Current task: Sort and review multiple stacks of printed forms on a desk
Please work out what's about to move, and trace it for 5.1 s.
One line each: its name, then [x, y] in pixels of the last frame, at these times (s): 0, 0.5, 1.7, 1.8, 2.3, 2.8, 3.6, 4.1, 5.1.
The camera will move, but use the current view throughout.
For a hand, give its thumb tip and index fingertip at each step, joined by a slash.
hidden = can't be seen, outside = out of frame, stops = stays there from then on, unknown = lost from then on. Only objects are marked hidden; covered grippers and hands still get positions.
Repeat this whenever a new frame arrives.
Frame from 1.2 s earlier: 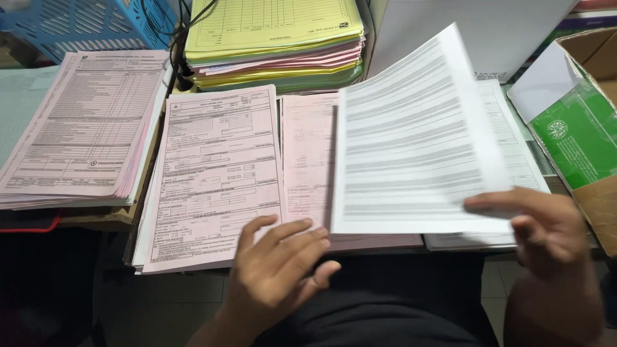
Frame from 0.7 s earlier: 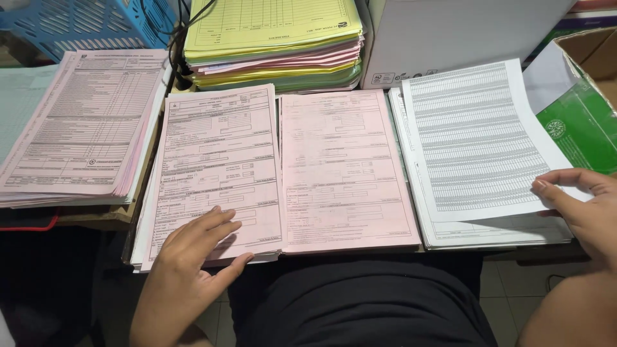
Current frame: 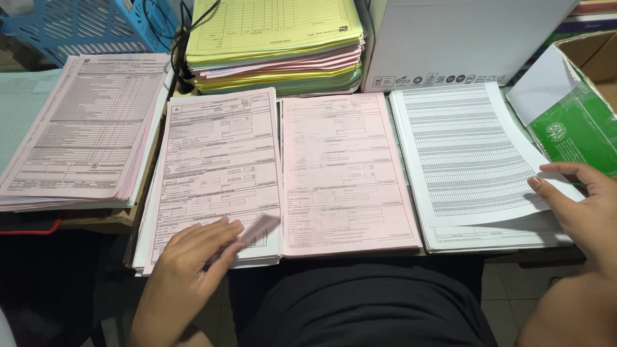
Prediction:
pink printed form: [220, 173] [221, 168] [356, 175] [344, 180] [346, 172] stops
left hand: [238, 254]/[241, 231] [237, 231]/[235, 216] [389, 252]/[401, 246] [387, 247]/[394, 245] [377, 244]/[388, 245] [377, 246]/[388, 246] [384, 265]/[382, 241] [239, 269]/[237, 230] [220, 244]/[220, 246]
right hand: [534, 178]/[542, 169] [470, 231]/[460, 202] [460, 205]/[444, 191] [458, 206]/[442, 190] [456, 206]/[440, 191] [457, 207]/[442, 190] [451, 207]/[439, 193] [448, 215]/[433, 196] [448, 221]/[433, 198]

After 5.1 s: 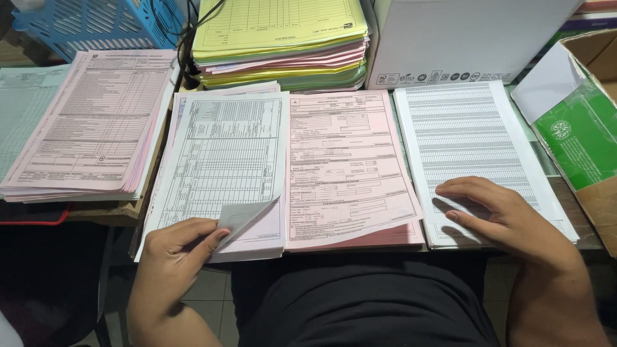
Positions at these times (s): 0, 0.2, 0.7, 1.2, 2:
white sheet with printed grid table: [225, 170] [221, 160] [358, 155] [467, 156] [474, 160]
left hand: [224, 234]/[224, 236] [216, 215]/[213, 209] [379, 231]/[385, 227] [372, 248]/[365, 234] [371, 249]/[364, 227]
right hand: [451, 216]/[436, 194] [456, 197]/[451, 181] [418, 216]/[407, 206] [569, 212]/[559, 199] [543, 235]/[553, 187]

